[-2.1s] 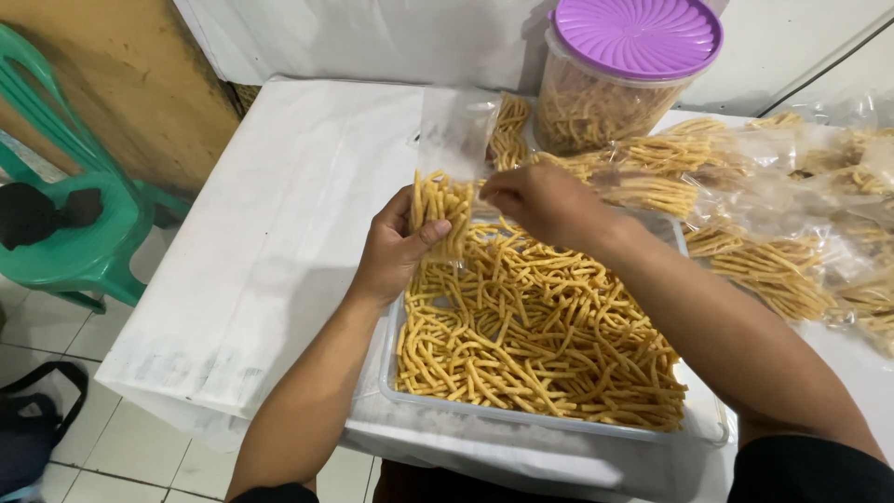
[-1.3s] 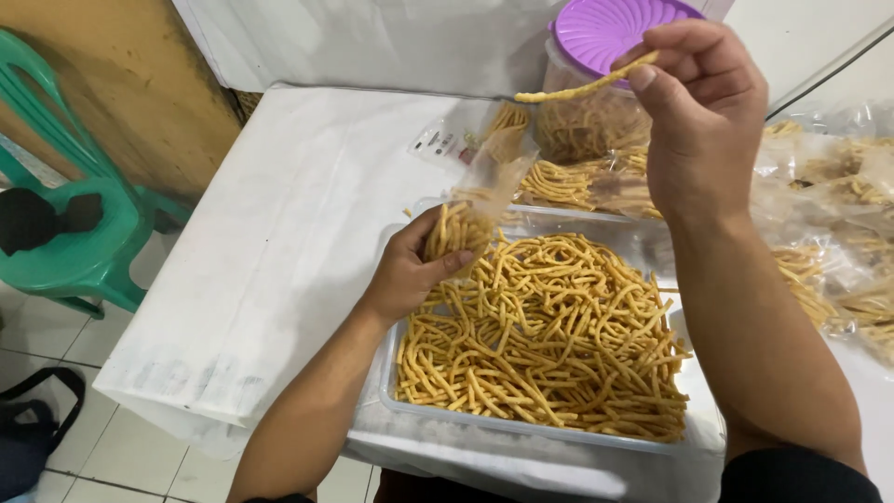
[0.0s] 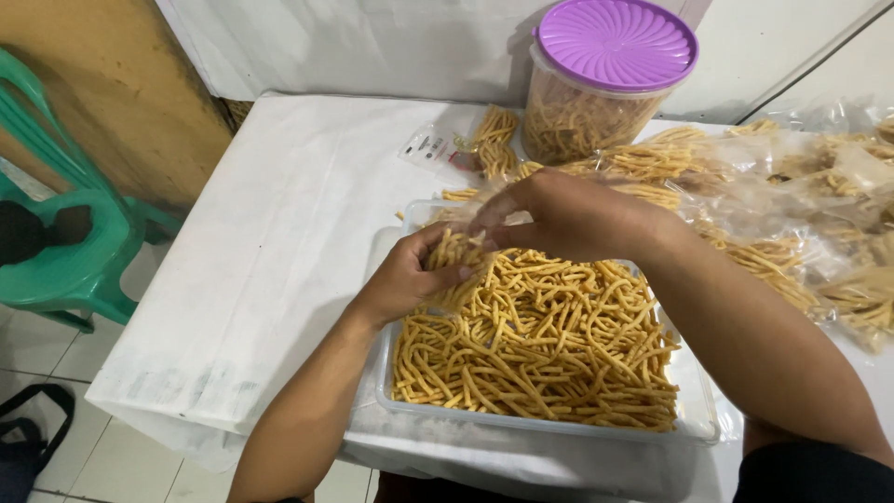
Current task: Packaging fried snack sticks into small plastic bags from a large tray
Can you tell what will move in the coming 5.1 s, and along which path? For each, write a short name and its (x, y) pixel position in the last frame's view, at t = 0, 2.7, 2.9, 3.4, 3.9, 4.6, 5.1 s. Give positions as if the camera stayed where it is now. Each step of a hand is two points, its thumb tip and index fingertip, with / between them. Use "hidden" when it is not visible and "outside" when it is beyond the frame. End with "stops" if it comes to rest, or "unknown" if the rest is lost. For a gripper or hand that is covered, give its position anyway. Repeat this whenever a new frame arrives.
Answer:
empty clear plastic bag: hidden (718, 362) (741, 363) (648, 254) (550, 302) (549, 321) (516, 237)
left hand: (470, 272)/(473, 241) outside outside (627, 268)/(630, 266) (569, 269)/(570, 264) (547, 283)/(526, 289) (487, 207)/(475, 223)
right hand: (482, 247)/(483, 249) (739, 348)/(737, 353) (781, 336)/(757, 345) (658, 302)/(652, 236) (580, 277)/(593, 271) (571, 278)/(565, 284) (594, 292)/(581, 279)

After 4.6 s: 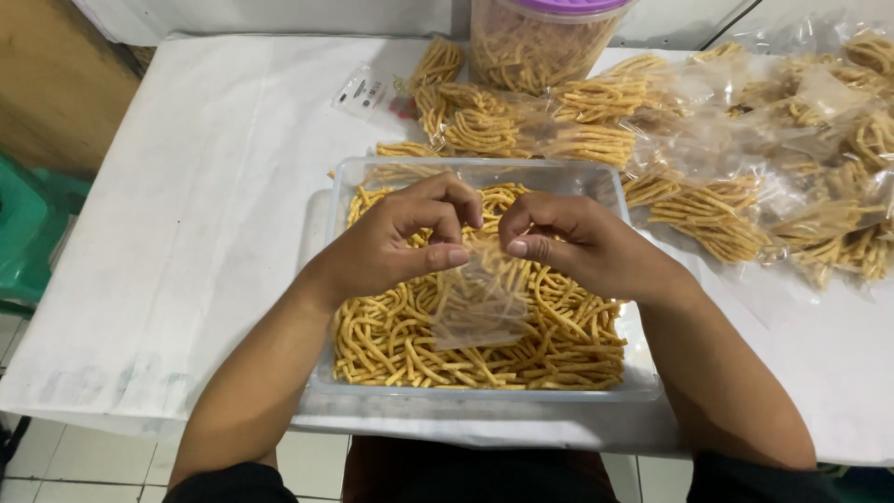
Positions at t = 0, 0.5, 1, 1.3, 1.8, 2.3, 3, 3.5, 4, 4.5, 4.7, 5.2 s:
empty clear plastic bag: (481, 293) (447, 197) (456, 205) (459, 208) (459, 209) (416, 161) (420, 165) (419, 164) (417, 164) (413, 166) (415, 167) (406, 165)
small bunch of fried snack sticks: hidden hidden (553, 228) (561, 195) (569, 203) (547, 232) (536, 264) (538, 242) (526, 298) (499, 285) (485, 310) (468, 267)
left hand: (471, 254)/(451, 261) (409, 164)/(398, 184) (417, 171)/(405, 189) (419, 173)/(406, 193) (410, 167)/(400, 188) (373, 152)/(373, 169) (379, 154)/(379, 174) (381, 155)/(379, 172) (378, 155)/(377, 174) (373, 157)/(374, 174) stops
right hand: (503, 244)/(499, 249) (543, 250)/(530, 236) (562, 233)/(552, 225) (571, 204)/(563, 194) (564, 206)/(560, 194) (544, 243)/(535, 242) (545, 275)/(535, 267) (566, 240)/(553, 239) (544, 308)/(522, 289) (514, 291)/(495, 267) (506, 322)/(498, 309) (492, 280)/(477, 279)

